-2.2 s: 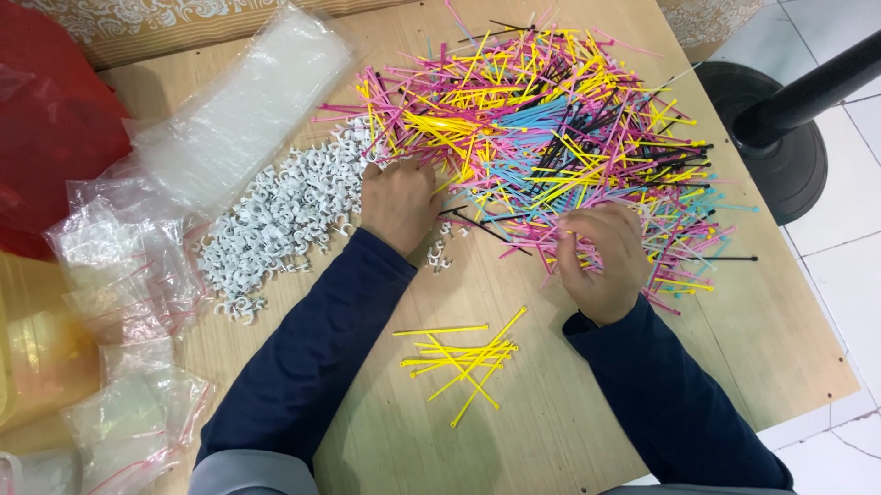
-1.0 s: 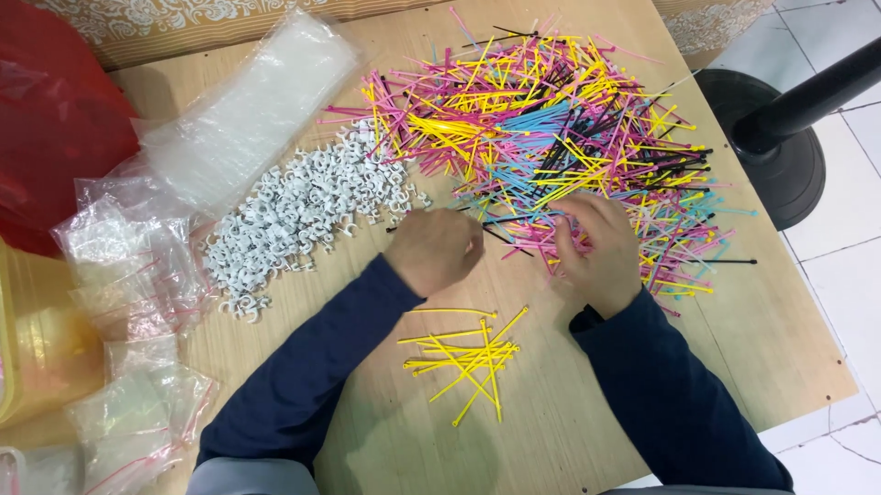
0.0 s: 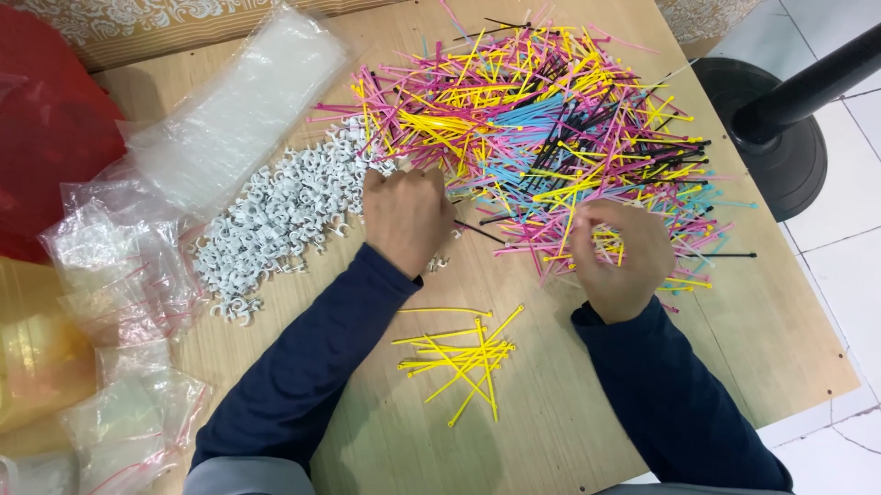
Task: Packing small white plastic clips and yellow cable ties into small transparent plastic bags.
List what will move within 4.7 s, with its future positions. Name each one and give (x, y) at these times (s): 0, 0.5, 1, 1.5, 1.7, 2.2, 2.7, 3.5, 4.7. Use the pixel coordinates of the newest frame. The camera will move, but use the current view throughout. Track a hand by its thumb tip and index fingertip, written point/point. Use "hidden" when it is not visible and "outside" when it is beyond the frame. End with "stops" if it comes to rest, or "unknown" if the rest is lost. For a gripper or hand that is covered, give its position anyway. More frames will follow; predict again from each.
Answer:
bunch of yellow cable ties: (463, 357) (463, 357) (463, 357) (463, 357) (463, 357) (463, 357) (463, 357) (463, 362) (427, 343)
left hand: (431, 198)/(431, 195) (406, 194)/(405, 190) (436, 276)/(426, 276) (460, 261)/(457, 251) (480, 222)/(494, 211) (475, 226)/(472, 228) (430, 216)/(427, 221) (467, 420)/(442, 316) (404, 362)/(405, 346)
right hand: (577, 212)/(579, 207) (558, 205)/(563, 197) (600, 200)/(593, 192) (500, 296)/(483, 285) (527, 233)/(516, 208) (511, 231)/(508, 221) (563, 226)/(570, 218) (473, 398)/(451, 307) (437, 356)/(428, 343)

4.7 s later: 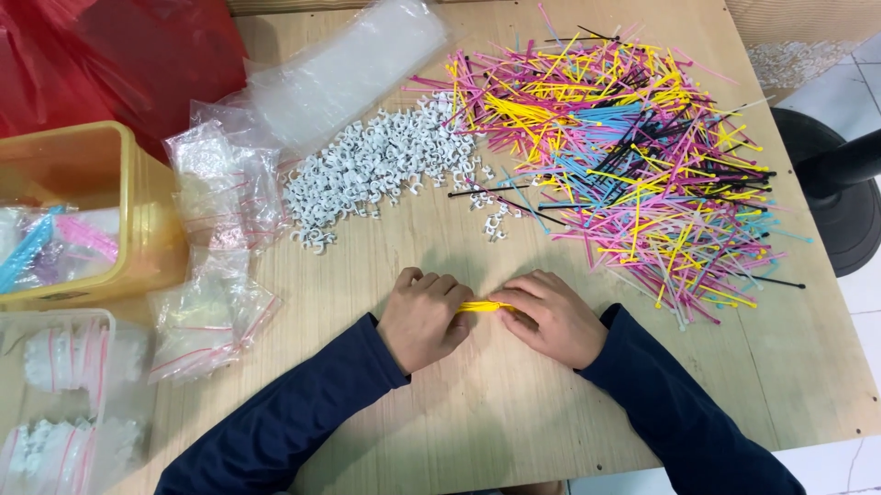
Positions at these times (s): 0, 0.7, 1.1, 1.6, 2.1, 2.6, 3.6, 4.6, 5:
bunch of yellow cable ties: (482, 307) (426, 311) stops
small transparent plastic bag: hidden hidden hidden (335, 71) (333, 59) (375, 148) (405, 244) (390, 284) (390, 295)
left hand: (461, 317)/(465, 302) (402, 327)/(398, 295) (341, 153)/(327, 131) (321, 139)/(323, 132) (323, 111)/(321, 107) (323, 163)/(326, 140) (384, 303)/(384, 290) (384, 320)/(380, 295) (392, 333)/(392, 322)
right hand: (497, 312)/(490, 300) (424, 304)/(416, 283) (367, 137)/(360, 119) (362, 95)/(357, 94) (356, 71)/(350, 66) (426, 112)/(407, 110) (430, 268)/(419, 271) (418, 308)/(408, 285) (422, 312)/(413, 289)

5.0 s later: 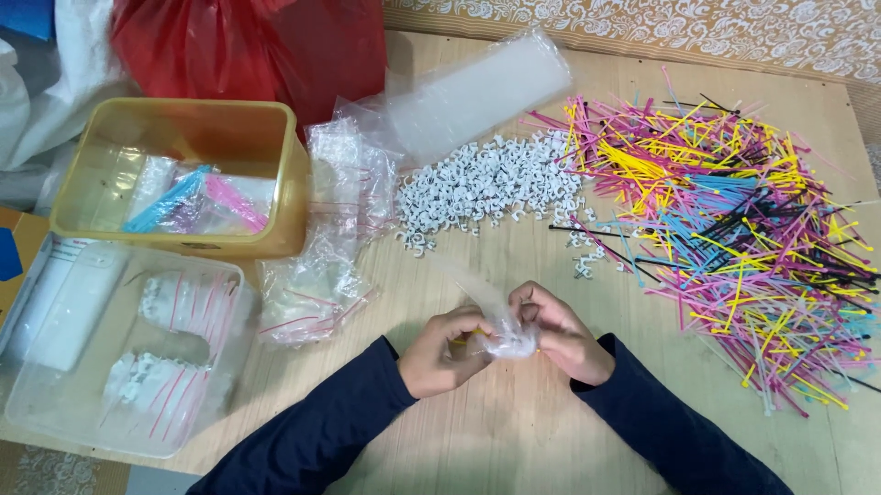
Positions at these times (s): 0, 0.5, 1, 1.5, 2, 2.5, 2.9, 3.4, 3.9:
bunch of yellow cable ties: (510, 336) (510, 336) (510, 336) (510, 336) (510, 336) (510, 336) (522, 337) (510, 332) (510, 313)
small transparent plastic bag: (496, 316) (489, 318) (498, 324) (482, 285) (475, 289) (473, 287) (458, 307) (413, 303) (406, 284)
left hand: (495, 353)/(498, 342) (501, 365)/(482, 353) (493, 354)/(485, 345) (474, 305)/(466, 301) (484, 325)/(496, 306) (437, 257)/(440, 264) (425, 258)/(457, 277) (425, 260)/(433, 268) (396, 235)/(416, 247)
right hand: (522, 339)/(515, 315) (516, 329)/(511, 331) (509, 333)/(515, 338) (543, 288)/(546, 283) (511, 308)/(509, 311) (512, 331)/(514, 296) (502, 357)/(503, 323) (511, 320)/(511, 298) (524, 307)/(522, 306)

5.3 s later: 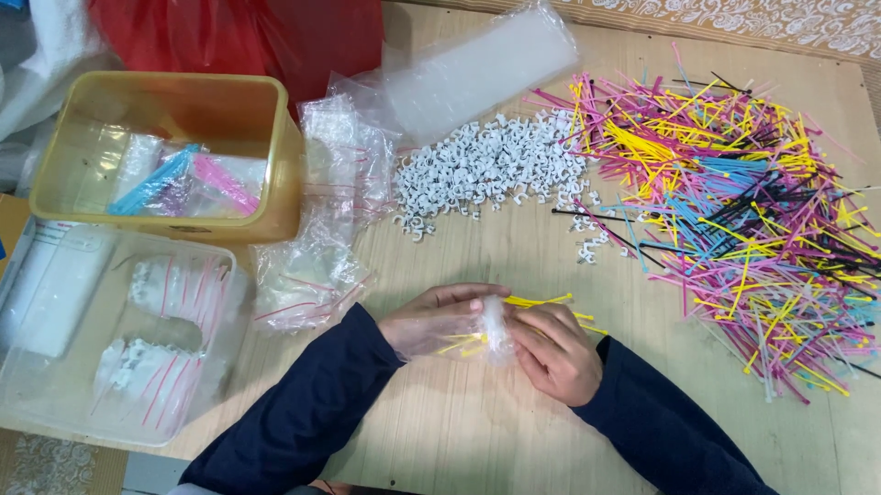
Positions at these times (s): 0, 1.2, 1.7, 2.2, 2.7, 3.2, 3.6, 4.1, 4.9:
bunch of yellow cable ties: (530, 309) (523, 311) (523, 311) (523, 311) (523, 311) (514, 310) (529, 313) (510, 306) (482, 324)
small transparent plastic bag: (454, 330) (426, 294) (428, 295) (445, 322) (441, 296) (406, 257) (433, 283) (451, 311) (456, 319)
left hand: (487, 306)/(510, 287) (445, 253)/(475, 245) (434, 256)/(469, 246) (463, 291)/(482, 283) (432, 268)/(461, 260) (419, 229)/(441, 224) (424, 238)/(459, 249) (456, 285)/(483, 266) (467, 290)/(490, 280)
right hand: (515, 341)/(503, 329) (563, 299)/(535, 285) (584, 292)/(567, 294) (499, 311)/(492, 287) (545, 277)/(513, 225) (541, 310)/(542, 308) (583, 281)/(575, 277) (555, 291)/(547, 294) (533, 311)/(523, 308)

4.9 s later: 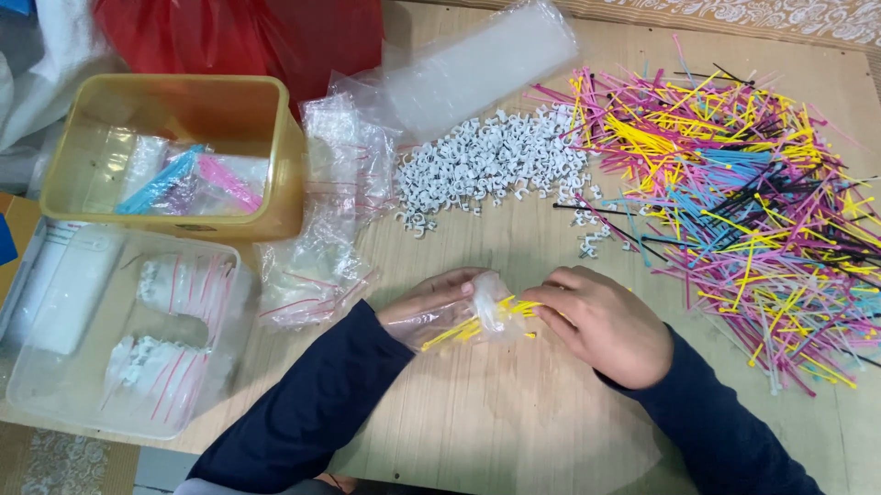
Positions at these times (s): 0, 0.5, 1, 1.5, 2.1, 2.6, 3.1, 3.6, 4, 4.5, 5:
bunch of yellow cable ties: (485, 320) (483, 323) (459, 307) (467, 323) (426, 265) (428, 267) (455, 302) (462, 309) (464, 325) (467, 319) (459, 299)
small transparent plastic bag: (458, 315) (458, 315) (438, 297) (455, 315) (413, 262) (415, 262) (439, 297) (446, 305) (453, 317) (456, 312) (441, 296)
left hand: (469, 286)/(492, 276) (467, 287)/(491, 275) (456, 256)/(493, 270) (463, 283)/(496, 290) (399, 215)/(437, 235) (412, 211)/(438, 233) (445, 260)/(476, 257) (447, 274)/(476, 256) (464, 289)/(489, 275) (469, 264)/(507, 284) (452, 253)/(484, 274)
right hand: (535, 306)/(525, 303) (547, 327)/(512, 278) (532, 298)/(521, 248) (546, 288)/(511, 263) (527, 343)/(542, 291) (519, 326)/(521, 327) (567, 287)/(563, 284) (576, 290)/(565, 291) (531, 321)/(513, 321) (533, 312)/(505, 270) (556, 285)/(537, 239)

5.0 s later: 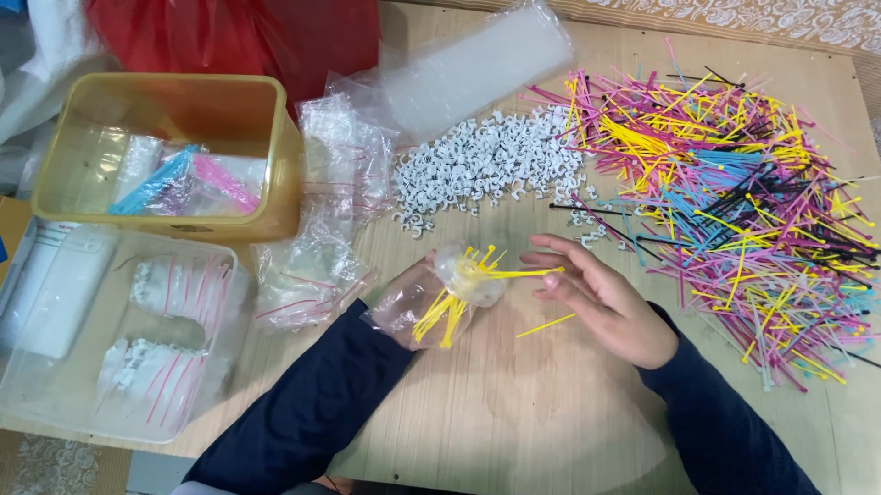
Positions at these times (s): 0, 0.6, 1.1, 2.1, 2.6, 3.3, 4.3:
bunch of yellow cable ties: (454, 298) (434, 280) (441, 291) (458, 312) (459, 324) (458, 323) (463, 333)
small transparent plastic bag: (436, 296) (419, 278) (428, 290) (444, 303) (449, 313) (446, 314) (452, 321)
left hand: (447, 253)/(479, 273) (416, 226)/(451, 234) (427, 232)/(470, 249) (457, 249)/(482, 276) (466, 276)/(499, 284) (463, 267)/(499, 287) (471, 267)/(500, 297)
right hand: (550, 283)/(531, 238) (547, 319)/(548, 302) (516, 305)/(511, 302) (523, 295)/(511, 251) (516, 309)/(513, 247) (509, 309)/(502, 301) (514, 315)/(495, 285)

